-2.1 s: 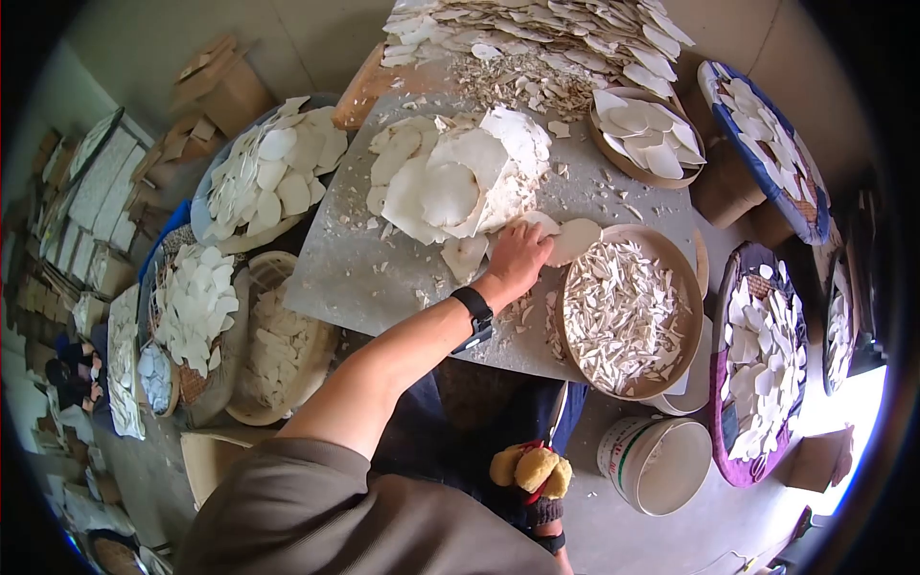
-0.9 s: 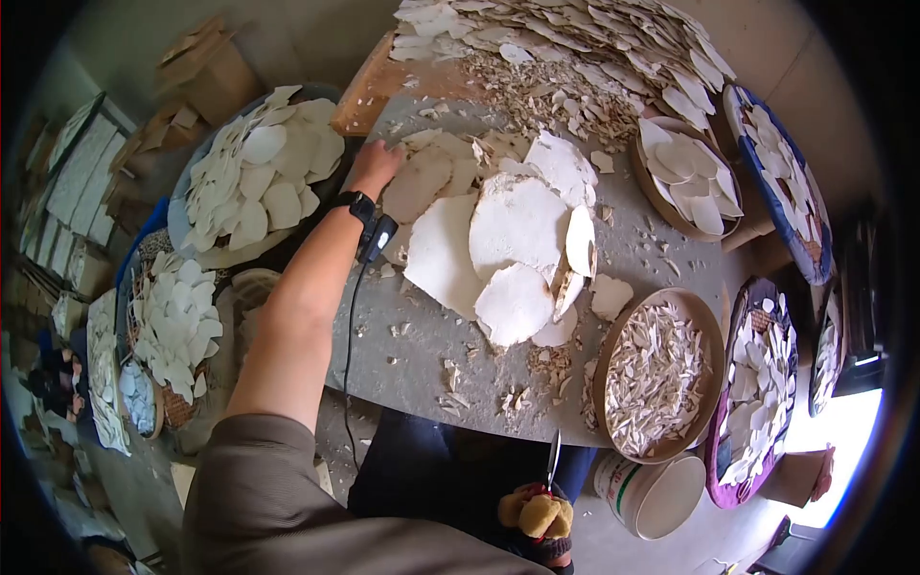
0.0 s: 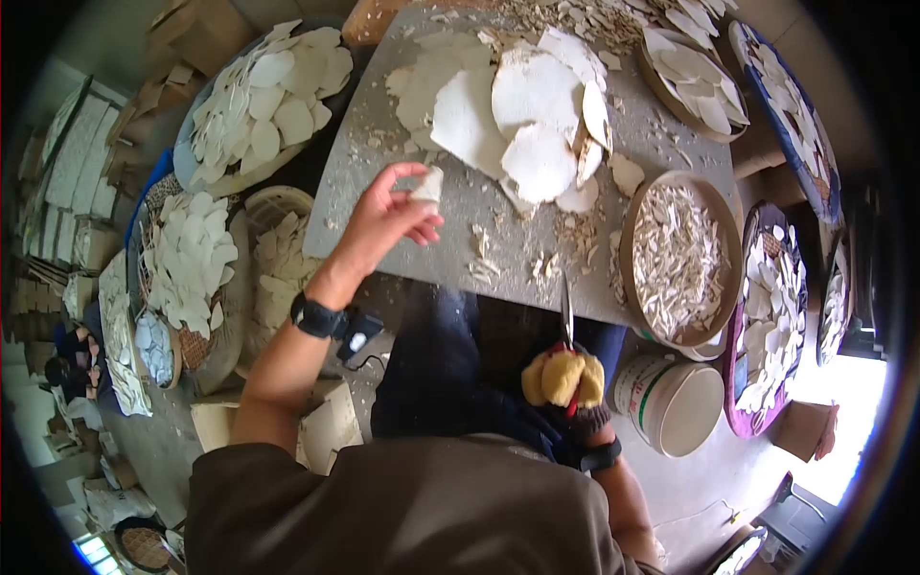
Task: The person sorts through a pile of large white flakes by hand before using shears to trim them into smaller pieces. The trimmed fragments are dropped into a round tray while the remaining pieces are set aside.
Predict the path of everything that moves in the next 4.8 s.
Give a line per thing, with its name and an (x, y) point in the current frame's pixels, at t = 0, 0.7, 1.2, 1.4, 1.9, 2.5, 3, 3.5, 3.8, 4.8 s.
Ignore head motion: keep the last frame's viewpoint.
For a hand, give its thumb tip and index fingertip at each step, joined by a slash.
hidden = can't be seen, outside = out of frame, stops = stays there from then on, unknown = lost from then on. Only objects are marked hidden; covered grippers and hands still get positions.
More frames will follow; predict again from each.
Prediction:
shears with yellow padded handles: (566, 359) (526, 342) (532, 343) (533, 341) (528, 332) (499, 348) (487, 353) (537, 362) (541, 364) (608, 340)
small white flake: (427, 187) (507, 285) (527, 268) (521, 267) (521, 271) (438, 281) hidden hidden hidden hidden
tiny white flake scrap: hidden hidden hidden hidden hidden hidden hidden (420, 193) (585, 268) hidden
ragged brown-edged white flake: (625, 174) (625, 174) (625, 174) (625, 174) (625, 174) (625, 174) (625, 174) (625, 174) (625, 174) (611, 188)
left hand: (429, 203)/(432, 182) (497, 293)/(497, 268) (522, 261)/(526, 251) (518, 259)/(520, 247) (519, 267)/(519, 257) (434, 280)/(437, 272) (379, 160)/(377, 155) (415, 196)/(415, 194) (581, 262)/(580, 258) (612, 189)/(610, 177)
right hand: (564, 364)/(552, 357) (502, 366)/(499, 345) (515, 363)/(513, 346) (511, 367)/(513, 348) (511, 350)/(510, 334) (491, 373)/(493, 357) (481, 381)/(481, 364) (526, 384)/(531, 364) (527, 388)/(538, 367) (580, 361)/(591, 333)

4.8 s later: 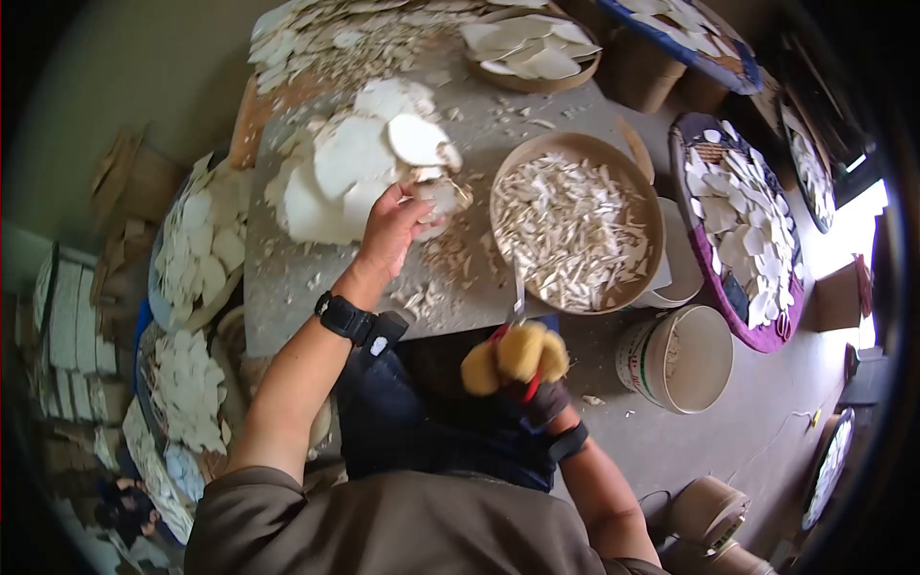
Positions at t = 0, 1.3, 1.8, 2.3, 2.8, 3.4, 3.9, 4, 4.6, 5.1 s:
shears with yellow padded handles: (516, 338) (418, 367) (421, 367) (421, 364) (422, 367) (425, 366) (418, 353) (419, 353) (421, 354) (427, 372)
ragged brown-edged white flake: (438, 200) (372, 324) (378, 315) (384, 312) (391, 309) (384, 300) (378, 292) (379, 291) (385, 292) (301, 339)
left hand: (427, 202)/(427, 192) (369, 326)/(356, 295) (371, 323)/(357, 292) (378, 326)/(374, 301) (376, 314)/(372, 296) (369, 306)/(361, 289) (363, 299)/(358, 285) (365, 299)/(363, 286) (375, 291)/(377, 286) (292, 337)/(294, 329)
right hand: (493, 369)/(494, 338) (409, 395)/(404, 375) (411, 395)/(404, 382) (411, 400)/(405, 382) (409, 399)/(405, 384) (415, 396)/(408, 380) (410, 388)/(402, 376) (410, 389)/(404, 375) (413, 386)/(404, 372) (420, 400)/(418, 387)

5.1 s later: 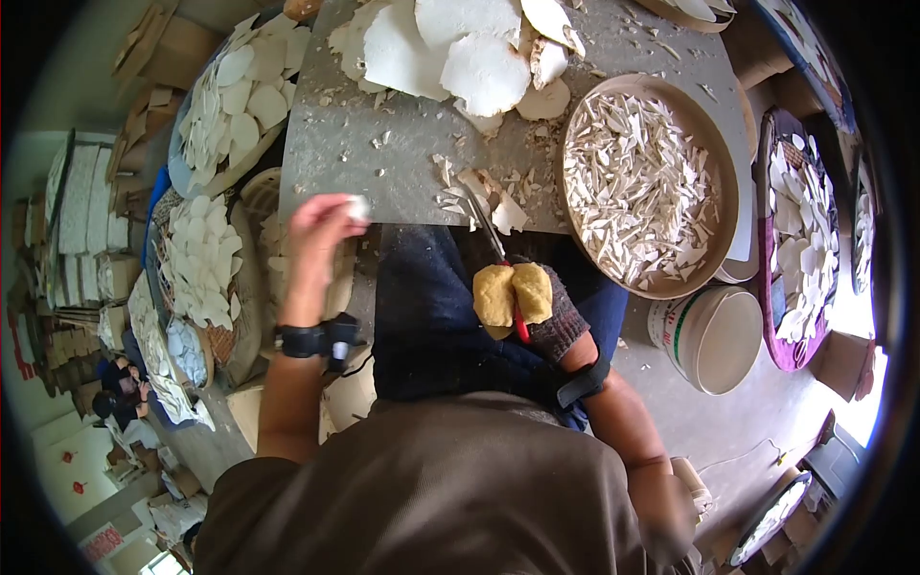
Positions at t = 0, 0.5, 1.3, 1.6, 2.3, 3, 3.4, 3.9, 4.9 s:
shears with yellow padded handles: (507, 275) (541, 306) (559, 300) (558, 298) (554, 285) (548, 292) (554, 296) stops
stack of large white flakes: (450, 43) (450, 43) (450, 43) (450, 43) (450, 43) (450, 43) (450, 43) (438, 17) (421, 26)
handful of flake trimmings: (496, 204) (487, 198) (472, 199) (481, 202) (279, 373) hidden hidden hidden hidden
left hand: (345, 204)/(349, 195) (503, 233)/(514, 209) (473, 211)/(469, 174) (476, 207)/(469, 188) (271, 372)/(273, 367) (242, 370)/(240, 365) (458, 157)/(463, 113) (467, 71)/(498, 55) (630, 48)/(636, 44)
right hand: (493, 306)/(493, 289) (521, 322)/(517, 302) (547, 309)/(545, 296) (557, 302)/(549, 290) (555, 301)/(553, 290) (555, 288)/(538, 286) (548, 303)/(544, 293) (547, 312)/(546, 296) (546, 314)/(545, 298)

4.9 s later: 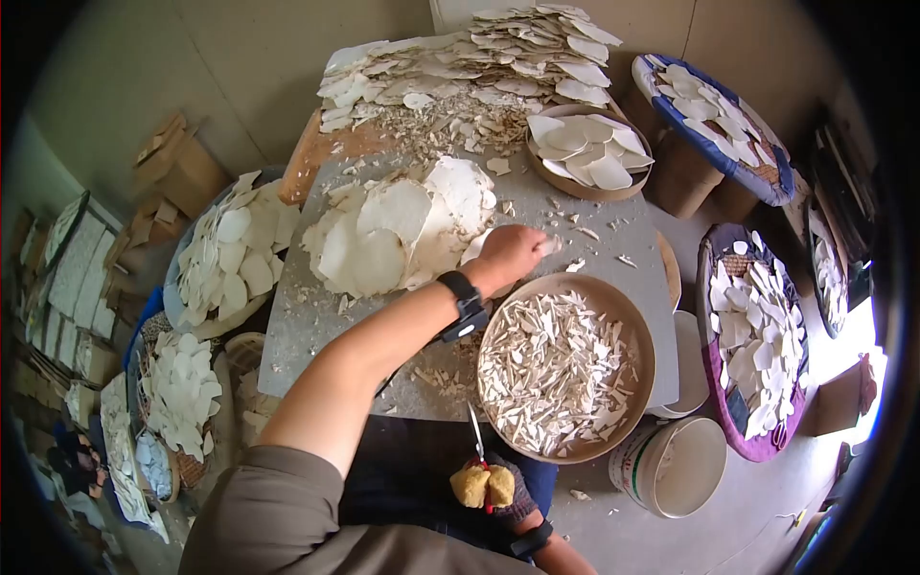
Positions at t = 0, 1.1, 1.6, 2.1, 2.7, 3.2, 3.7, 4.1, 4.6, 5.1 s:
shears with yellow padded handles: (483, 471) (436, 446) (446, 441) (444, 444) (441, 447) (448, 446) (443, 448) (428, 462) (447, 466) (471, 472)
small round white flake: (548, 246) (418, 398) (422, 403) (419, 385) (426, 391) (424, 392) (426, 397) (385, 409) hidden hidden
oblong brown-edged white flake: (457, 295) (457, 295) (457, 295) (457, 295) (457, 295) (457, 295) (457, 295) (457, 295) (457, 295) (413, 331)
left hand: (538, 253)/(544, 247) (415, 400)/(416, 377) (420, 406)/(419, 386) (412, 387)/(407, 370) (419, 392)/(420, 373) (418, 388)/(417, 379) (414, 390)/(416, 386) (379, 399)/(382, 397) (383, 334)/(388, 325) (392, 329)/(391, 327)
right hand: (472, 483)/(471, 471) (419, 471)/(418, 453) (427, 470)/(423, 446) (430, 476)/(430, 460) (428, 472)/(425, 455) (431, 470)/(429, 458) (425, 481)/(422, 460) (422, 487)/(421, 474) (435, 487)/(434, 470) (453, 494)/(457, 474)

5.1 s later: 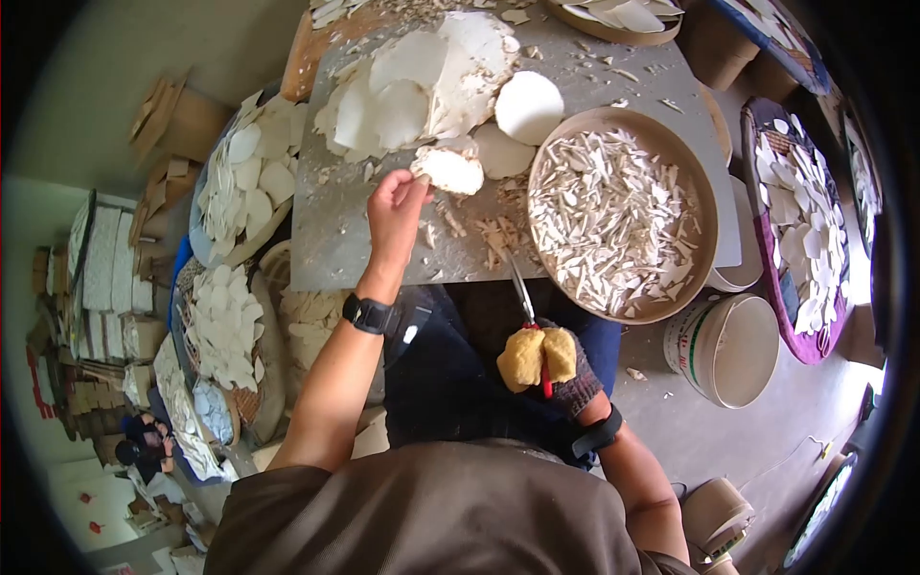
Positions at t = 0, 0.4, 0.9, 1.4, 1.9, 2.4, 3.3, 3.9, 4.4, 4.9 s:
shears with yellow padded handles: (533, 338) (512, 314) (497, 313) (503, 315) (500, 313) (499, 304) (495, 300) (492, 307) stops
oblong brown-edged white flake: (448, 170) (445, 226) (446, 240) (456, 237) (459, 235) (468, 245) (453, 256) (439, 236) (444, 239) (451, 249)
left hand: (425, 177)/(423, 176) (405, 233)/(413, 232) (443, 252)/(428, 233) (452, 255)/(420, 216) (454, 247)/(426, 209) (459, 256)/(439, 215) (449, 263)/(448, 226) (432, 236)/(417, 216) (437, 234)/(427, 208) (445, 242)/(440, 218)
right hand: (515, 368)/(518, 342) (490, 350)/(481, 334) (483, 343)/(476, 323) (485, 337)/(482, 321) (477, 354)/(478, 328) (481, 343)/(477, 324) (476, 329)/(474, 315) (473, 345)/(469, 324) (471, 331)/(465, 322) (471, 347)/(469, 329)

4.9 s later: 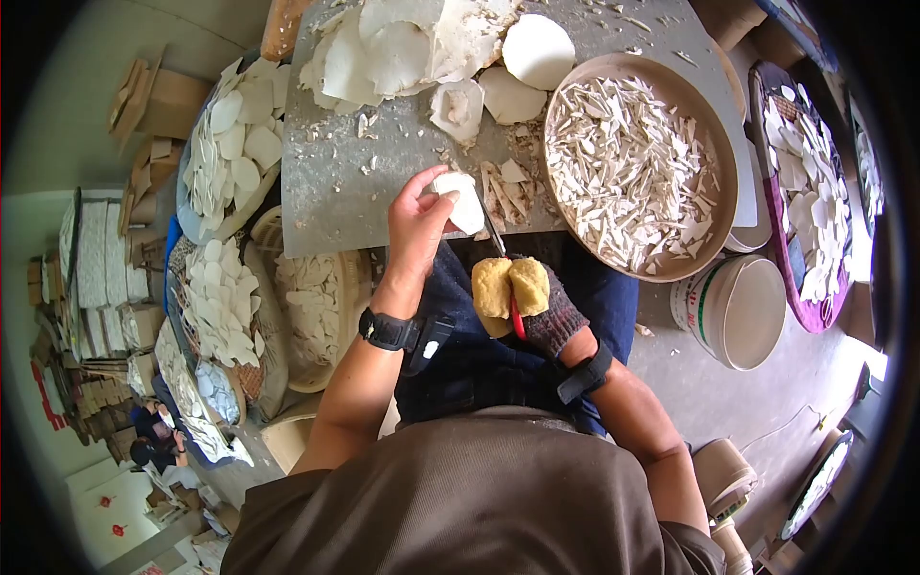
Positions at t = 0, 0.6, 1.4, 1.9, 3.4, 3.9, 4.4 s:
shears with yellow padded handles: (506, 269) (509, 269) (519, 289) (523, 300) (520, 258) (521, 261) (523, 266)
oblong brown-edged white flake: (460, 201) (461, 209) (450, 218) hidden hidden hidden hidden
rough cupped white flake: (457, 109) (457, 109) (457, 109) (457, 109) (464, 204) (464, 204) (468, 212)
left hand: (455, 194)/(446, 168) (453, 205)/(450, 191) (453, 203)/(450, 191) (273, 233)/(266, 218) (470, 226)/(432, 180) (470, 219)/(447, 171) (468, 225)/(464, 178)
right hand: (489, 309)/(486, 290) (490, 317)/(483, 291) (510, 309)/(515, 302) (516, 339)/(515, 308) (505, 279)/(494, 256) (504, 288)/(492, 262) (509, 301)/(508, 283)

